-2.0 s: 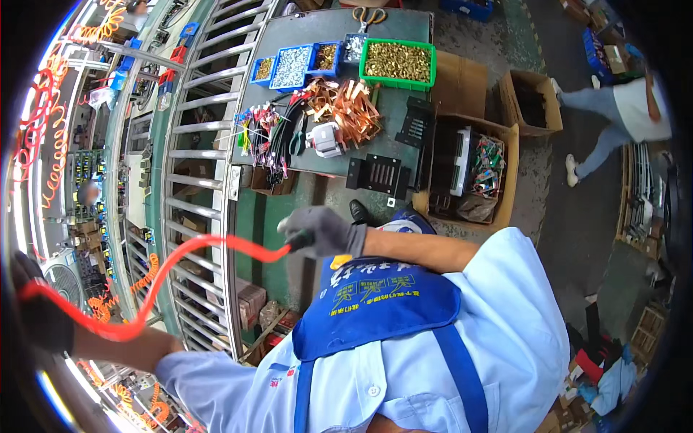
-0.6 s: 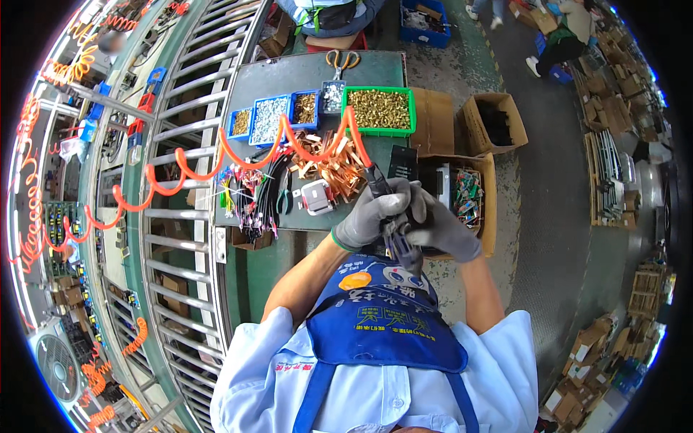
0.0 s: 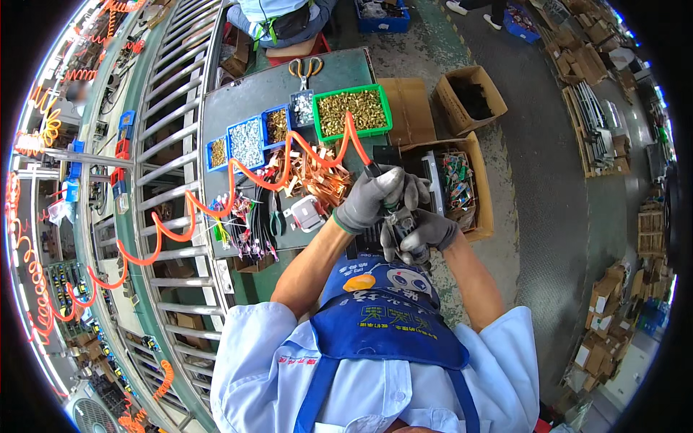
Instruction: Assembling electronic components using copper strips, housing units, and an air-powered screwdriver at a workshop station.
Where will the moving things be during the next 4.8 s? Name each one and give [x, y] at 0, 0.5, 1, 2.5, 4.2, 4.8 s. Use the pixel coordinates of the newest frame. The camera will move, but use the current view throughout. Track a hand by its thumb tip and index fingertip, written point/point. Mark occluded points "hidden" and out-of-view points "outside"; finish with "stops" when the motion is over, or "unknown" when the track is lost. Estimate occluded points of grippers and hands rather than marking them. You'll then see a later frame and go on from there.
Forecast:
pneumatic screwdriver: [398, 219] [420, 225] [435, 257] [447, 246] [420, 251] [398, 226]
orange coiled air hose: [193, 211] [199, 250] [219, 252] [274, 214] [347, 139] [339, 140]
left hand: [396, 172]/[393, 195] [386, 193]/[398, 169] [351, 117]/[340, 105] [338, 91]/[338, 96] [384, 262]/[396, 256] [390, 241]/[394, 240]
right hand: [407, 246]/[390, 244] [413, 240]/[416, 226] [416, 263]/[422, 252] [428, 248]/[435, 241] [405, 259]/[397, 244] [383, 238]/[376, 227]

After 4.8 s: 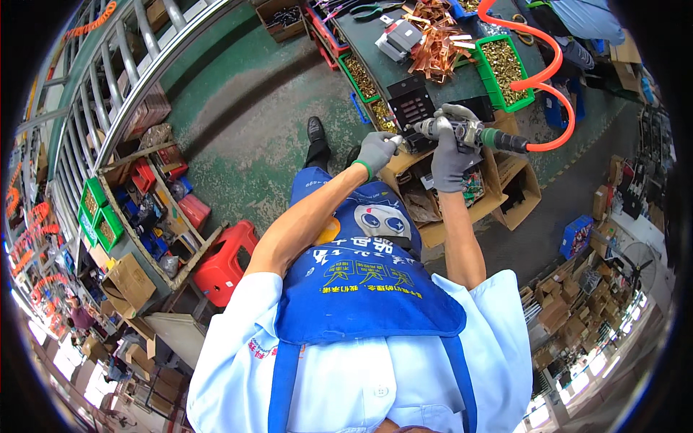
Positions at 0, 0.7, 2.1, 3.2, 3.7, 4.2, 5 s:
pneumatic screwdriver: [463, 132] [450, 131] [470, 147] [457, 120] [487, 142] [493, 144] [474, 92]
orange coiled air hose: [552, 60] [511, 59] [598, 76] [555, 34] [598, 78] [613, 90] [511, 40]
left hand: [399, 136]/[399, 142] [405, 131]/[401, 132] [386, 124]/[397, 132] [375, 132]/[381, 123] [388, 119]/[397, 113] [403, 113]/[411, 116] [391, 120]/[398, 129]
right hand: [441, 119]/[453, 108] [425, 121]/[438, 111] [451, 132]/[465, 120] [435, 108]/[443, 96] [473, 129]/[485, 115] [475, 128]/[487, 115] [452, 80]/[462, 73]

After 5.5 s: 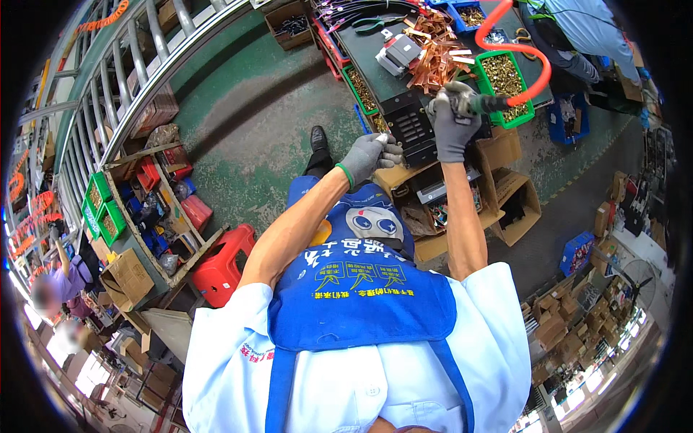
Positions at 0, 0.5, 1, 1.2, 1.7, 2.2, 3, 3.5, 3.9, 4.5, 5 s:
pneumatic screwdriver: [463, 103] [491, 156] [499, 154] [494, 148] [475, 135] [472, 135] [466, 111] [467, 113] [466, 107] [463, 107] [447, 123]
orange coiled air hose: [485, 41] [617, 103] [623, 107] [603, 92] [519, 76] [516, 78] [513, 49] [524, 55] [507, 44] [495, 40] [529, 52]
left hand: [386, 133]/[396, 142] [400, 126]/[409, 131] [408, 125]/[418, 131] [418, 130]/[425, 146] [393, 150]/[394, 159] [401, 145]/[402, 154] stops
right hand: [443, 94]/[453, 87] [477, 141]/[490, 128] [482, 140]/[495, 128] [479, 130]/[493, 122] [454, 121]/[465, 113] [451, 121]/[462, 115] [445, 99]/[456, 92] [446, 99]/[455, 90] [444, 93]/[454, 85] [440, 94]/[448, 88] [428, 107]/[439, 97]

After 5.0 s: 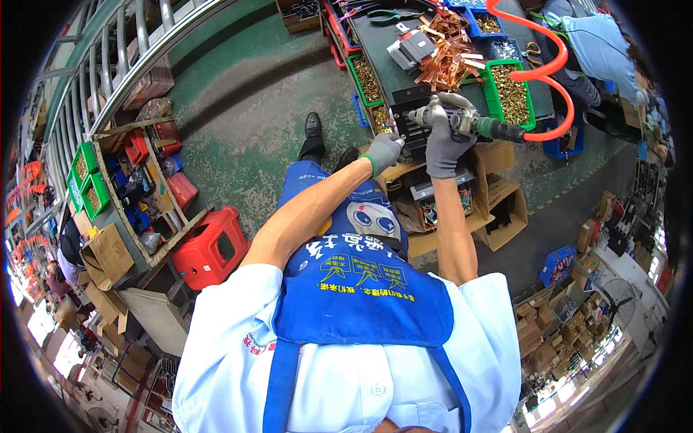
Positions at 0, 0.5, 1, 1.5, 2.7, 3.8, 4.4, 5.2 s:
pneumatic screwdriver: [457, 121] [442, 119] [432, 115] [446, 132] [474, 140] [470, 152] [477, 168] [459, 151]
orange coiled air hose: [547, 67] [504, 55] [450, 43] [515, 34] [565, 70] [544, 65] [564, 95] [540, 76]
left hand: [403, 140]/[406, 145] [403, 140]/[405, 145] [404, 139]/[406, 144] [407, 139]/[408, 144] [390, 128]/[395, 136] [385, 127]/[381, 124] [380, 113]/[383, 121] [403, 173]/[399, 177]
right hand: [440, 104]/[452, 96] [417, 107]/[428, 97] [407, 107]/[417, 96] [421, 120]/[433, 107] [475, 130]/[483, 120] [475, 142]/[479, 130] [486, 160]/[492, 150] [468, 140]/[468, 127]

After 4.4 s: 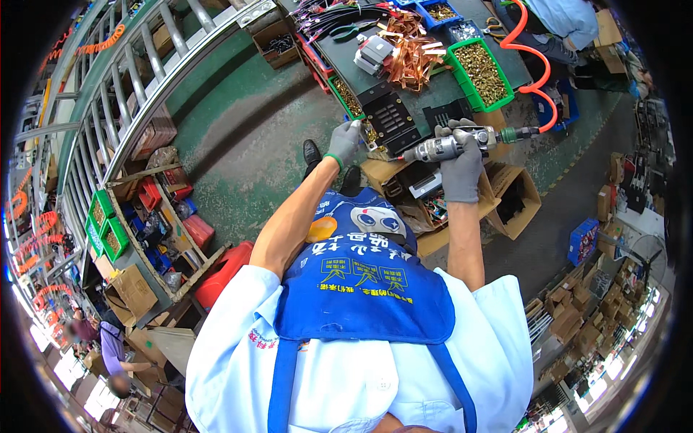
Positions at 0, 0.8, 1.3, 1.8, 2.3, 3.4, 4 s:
pneumatic screwdriver: [455, 145] [431, 133] [432, 142] [480, 121] [445, 135] [459, 128] [451, 126]
orange coiled air hose: [514, 47] [483, 37] [484, 41] [558, 53] [539, 51] [505, 46] [471, 37]
left hand: [360, 122]/[366, 128] [384, 166]/[384, 173] [386, 184]/[377, 188] [354, 185]/[355, 189] [365, 153]/[370, 152] [407, 142]/[413, 129] [418, 142]/[416, 132]
right hand: [461, 134]/[465, 124] [436, 120]/[434, 108] [435, 129]/[431, 115] [487, 109]/[485, 95] [453, 122]/[457, 106] [439, 114]/[449, 105] [427, 117]/[437, 106]

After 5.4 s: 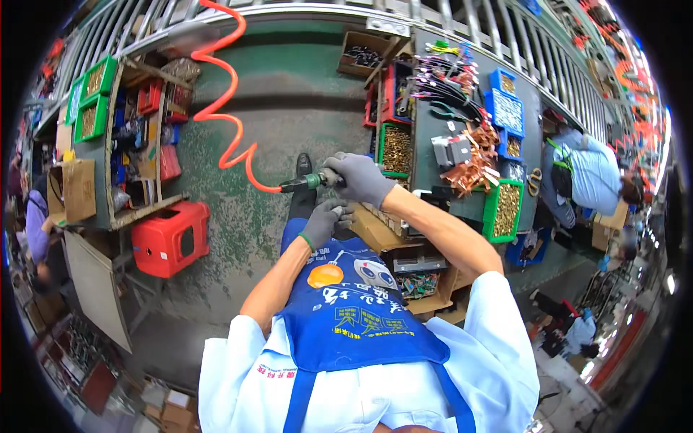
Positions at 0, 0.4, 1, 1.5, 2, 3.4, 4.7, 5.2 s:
pneumatic screwdriver: [328, 178] [343, 119] [375, 98] [373, 97] [371, 96] [374, 99] [472, 188] [478, 252]
orange coiled air hose: [217, 106] [295, 83] [342, 65] [343, 61] [344, 61] [356, 60] [563, 165] [568, 233]
left hand: [341, 207]/[347, 202] [325, 204]/[331, 206] [316, 190]/[322, 193] [316, 187]/[322, 189] unknown
right hand: [339, 184]/[330, 169] [349, 121]/[344, 117] [374, 102]/[372, 94] [373, 99]/[371, 94] [372, 98]/[369, 94] [374, 98]/[373, 97] [469, 181]/[476, 170] [469, 238]/[482, 232]

